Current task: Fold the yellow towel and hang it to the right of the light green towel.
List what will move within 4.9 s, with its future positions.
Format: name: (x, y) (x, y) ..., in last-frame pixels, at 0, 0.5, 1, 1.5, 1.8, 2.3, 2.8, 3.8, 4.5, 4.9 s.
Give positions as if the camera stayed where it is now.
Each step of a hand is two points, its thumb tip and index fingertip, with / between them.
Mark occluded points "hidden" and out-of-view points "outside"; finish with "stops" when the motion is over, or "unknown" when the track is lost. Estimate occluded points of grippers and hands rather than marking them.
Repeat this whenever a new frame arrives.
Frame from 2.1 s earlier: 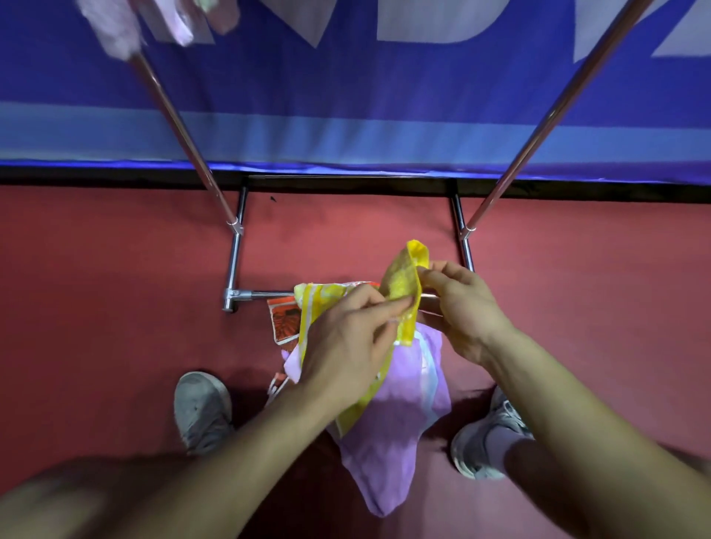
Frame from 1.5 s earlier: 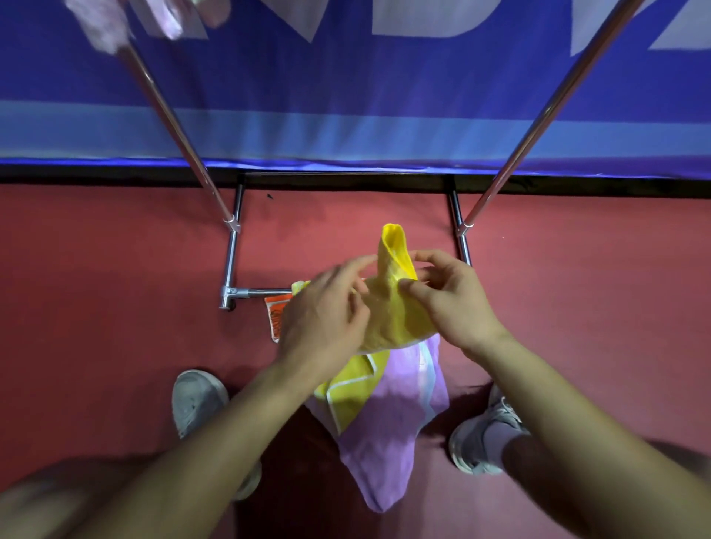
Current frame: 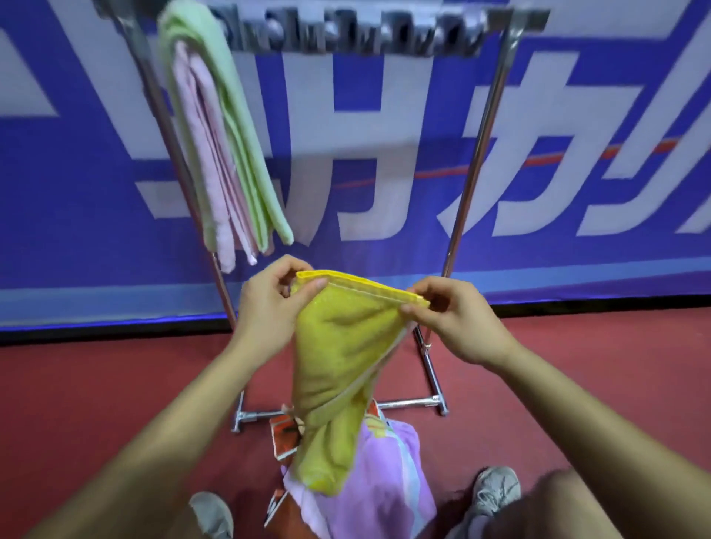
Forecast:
bright yellow towel: (339, 367) (350, 328) (344, 330) (341, 338) (344, 355) (350, 353) (365, 294) (343, 326) (350, 339) (338, 318)
left hand: (325, 278)/(314, 280) (311, 205)/(294, 208) (287, 181)/(274, 190) (278, 166)/(266, 177) (332, 199)/(325, 207) (331, 195)/(351, 199) (338, 249)/(345, 246) (307, 284)/(317, 269) (365, 262)/(365, 265) (331, 236)/(339, 233)
right hand: (401, 308)/(405, 308) (419, 214)/(416, 221) (401, 195)/(400, 204) (380, 180)/(384, 194) (346, 200)/(353, 205) (356, 210)/(349, 194) (405, 113)/(394, 105) (337, 229)/(318, 189) (391, 277)/(376, 246) (354, 228)/(347, 228)

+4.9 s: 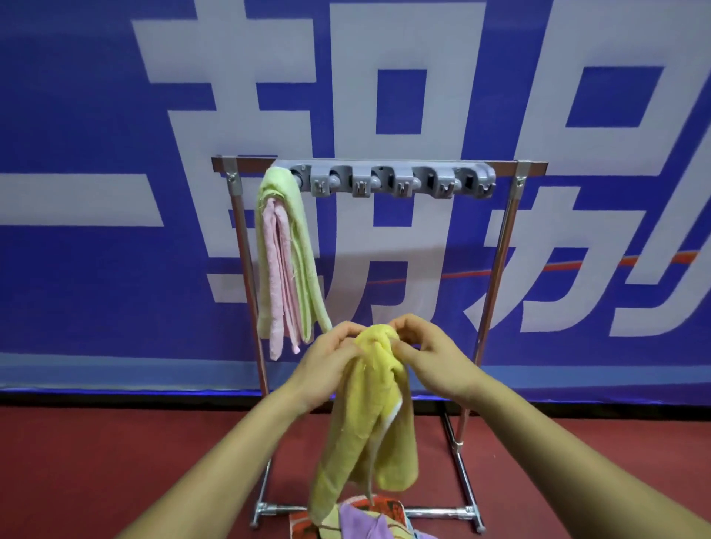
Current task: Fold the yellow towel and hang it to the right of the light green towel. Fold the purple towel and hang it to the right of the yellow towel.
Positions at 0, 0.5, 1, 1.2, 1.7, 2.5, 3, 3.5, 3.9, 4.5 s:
bright yellow towel: (369, 411) (381, 315) (337, 237) (331, 242) (332, 260) (326, 275) (325, 338) stops
purple towel: (364, 525) (364, 525) (364, 525) (364, 525) (364, 525) (364, 525) (364, 525) (364, 525) (364, 525) (372, 493)
left hand: (370, 346)/(376, 342) (361, 230)/(366, 229) (302, 157)/(307, 156) (306, 151)/(306, 147) (308, 169)/(307, 168) (320, 198)/(322, 189) (325, 310)/(328, 298) (351, 466)/(350, 442) outside outside
right hand: (388, 339)/(383, 338) (377, 216)/(375, 213) (344, 154)/(345, 142) (344, 157)/(337, 139) (344, 189)/(344, 190) (331, 200)/(330, 184) (361, 323)/(358, 305) (387, 463)/(384, 445) outside/(380, 530) outside

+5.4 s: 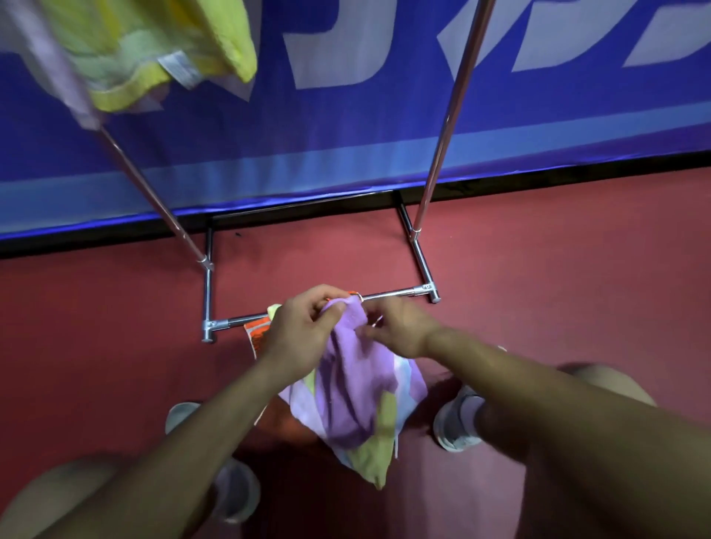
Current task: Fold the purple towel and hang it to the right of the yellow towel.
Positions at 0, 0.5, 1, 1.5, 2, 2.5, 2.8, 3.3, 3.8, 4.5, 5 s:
purple towel: (353, 378) (322, 336) (323, 303) (316, 305) (312, 299) (310, 311) (309, 298) (298, 282) (313, 295) (317, 329) (315, 320)
left hand: (342, 304)/(352, 302) (314, 271)/(329, 291) (308, 282)/(314, 285) (311, 254)/(316, 275) (315, 270)/(325, 263) (328, 288)/(328, 260) (302, 260)/(309, 255) (217, 230)/(225, 226) (289, 261)/(289, 266) (341, 296)/(347, 280) (317, 295)/(324, 278)
right hand: (360, 334)/(360, 326) (327, 301)/(314, 294) (343, 292)/(342, 258) (328, 292)/(317, 288) (348, 283)/(342, 269) (343, 276)/(341, 279) (338, 285)/(342, 283) (361, 289)/(362, 289) (351, 275)/(356, 285) (333, 267)/(329, 263) (338, 280)/(333, 259)

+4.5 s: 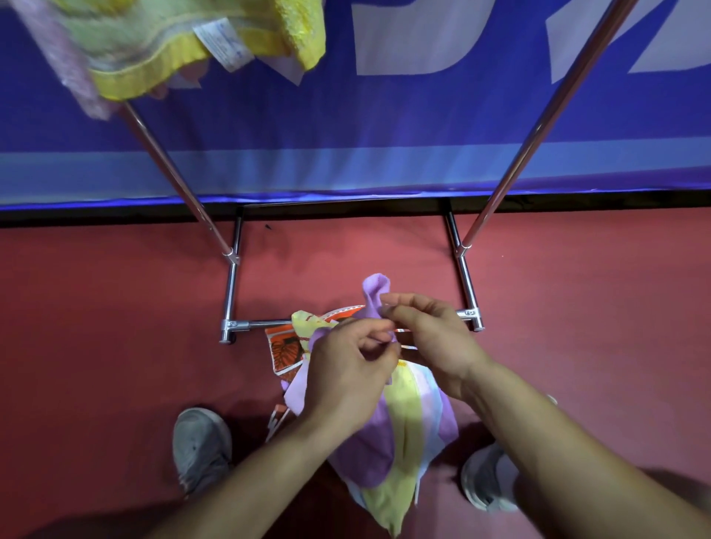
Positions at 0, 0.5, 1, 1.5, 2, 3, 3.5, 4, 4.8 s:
purple towel: (369, 428) (369, 419) (369, 380) (350, 401) (386, 509) hidden hidden hidden (519, 268)
left hand: (390, 348)/(398, 329) (361, 346)/(372, 326) (357, 314)/(349, 310) (339, 299)/(327, 303) (274, 232)/(237, 247) unknown
right hand: (382, 309)/(377, 302) (387, 325)/(382, 295) (414, 336)/(400, 291) (416, 343)/(413, 324) (570, 277)/(586, 304) unknown

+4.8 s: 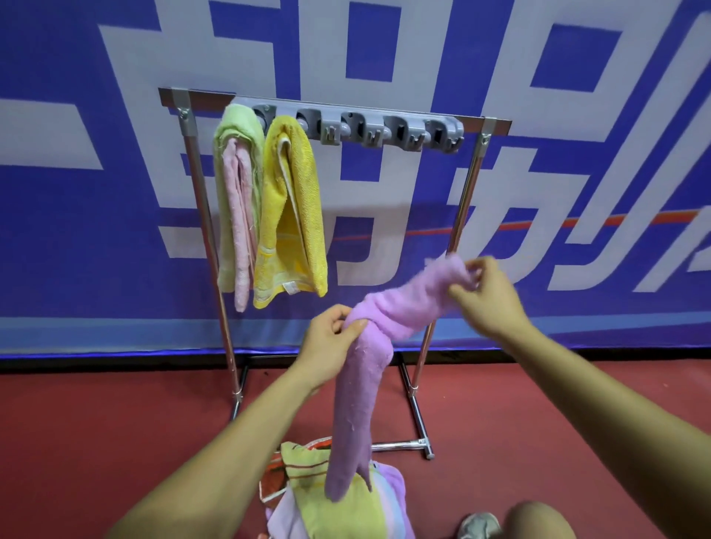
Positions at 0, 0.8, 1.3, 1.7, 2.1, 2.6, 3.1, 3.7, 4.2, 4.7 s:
purple towel: (370, 350) (360, 358) (344, 406) (318, 382) (305, 301) (295, 190) (290, 234) (309, 234) (319, 234) (313, 234)
left hand: (361, 323)/(362, 325) (331, 366)/(339, 365) (359, 334)/(367, 343) (314, 308)/(312, 315) (284, 245)/(299, 232) (254, 68)/(264, 67) (275, 131)/(280, 136) (289, 123)/(304, 119) (275, 120)/(282, 116) (270, 119)/(273, 107)
right hand: (454, 290)/(461, 274) (383, 267)/(379, 242) (387, 372)/(371, 355) (338, 326)/(325, 325) (321, 203)/(320, 207) (323, 75)/(324, 75) (306, 127)/(303, 130) (298, 117)/(292, 106) (298, 118)/(293, 111) (303, 111)/(295, 104)

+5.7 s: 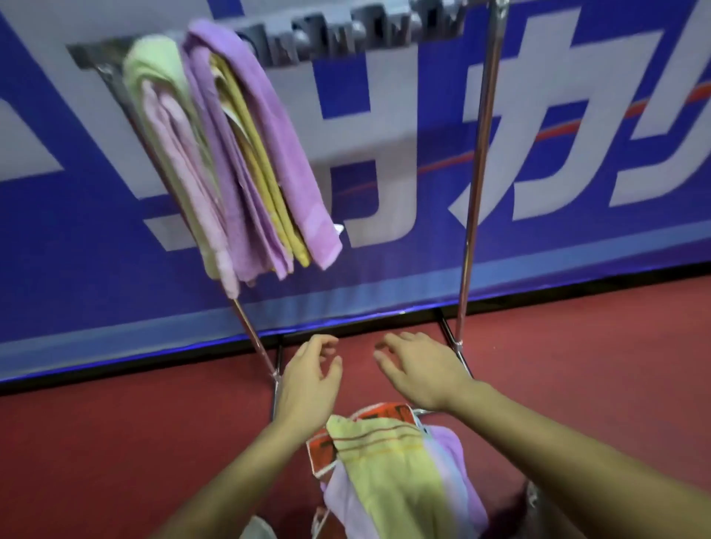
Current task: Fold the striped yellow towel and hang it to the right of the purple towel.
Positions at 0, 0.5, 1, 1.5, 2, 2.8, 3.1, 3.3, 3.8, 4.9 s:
striped pale yellow towel: (394, 478) (394, 478) (402, 449) (397, 438) (385, 379) (362, 382) (345, 359) (351, 355) (359, 360) (351, 353)
left hand: (337, 360)/(338, 346) (373, 455)/(374, 442) (392, 486)/(381, 465) (394, 465)/(390, 462) (411, 423)/(406, 431) (410, 443)/(404, 447) (357, 413)/(352, 389) (362, 407)/(361, 399) (365, 395)/(365, 401) (331, 383)/(321, 402)
right hand: (373, 353)/(374, 341) (402, 435)/(398, 415) (416, 444)/(417, 431) (411, 439)/(414, 427) (388, 397)/(388, 418) (394, 419)/(387, 421) (384, 392)/(378, 391) (388, 388)/(382, 384) (396, 397)/(397, 393) (425, 383)/(422, 376)

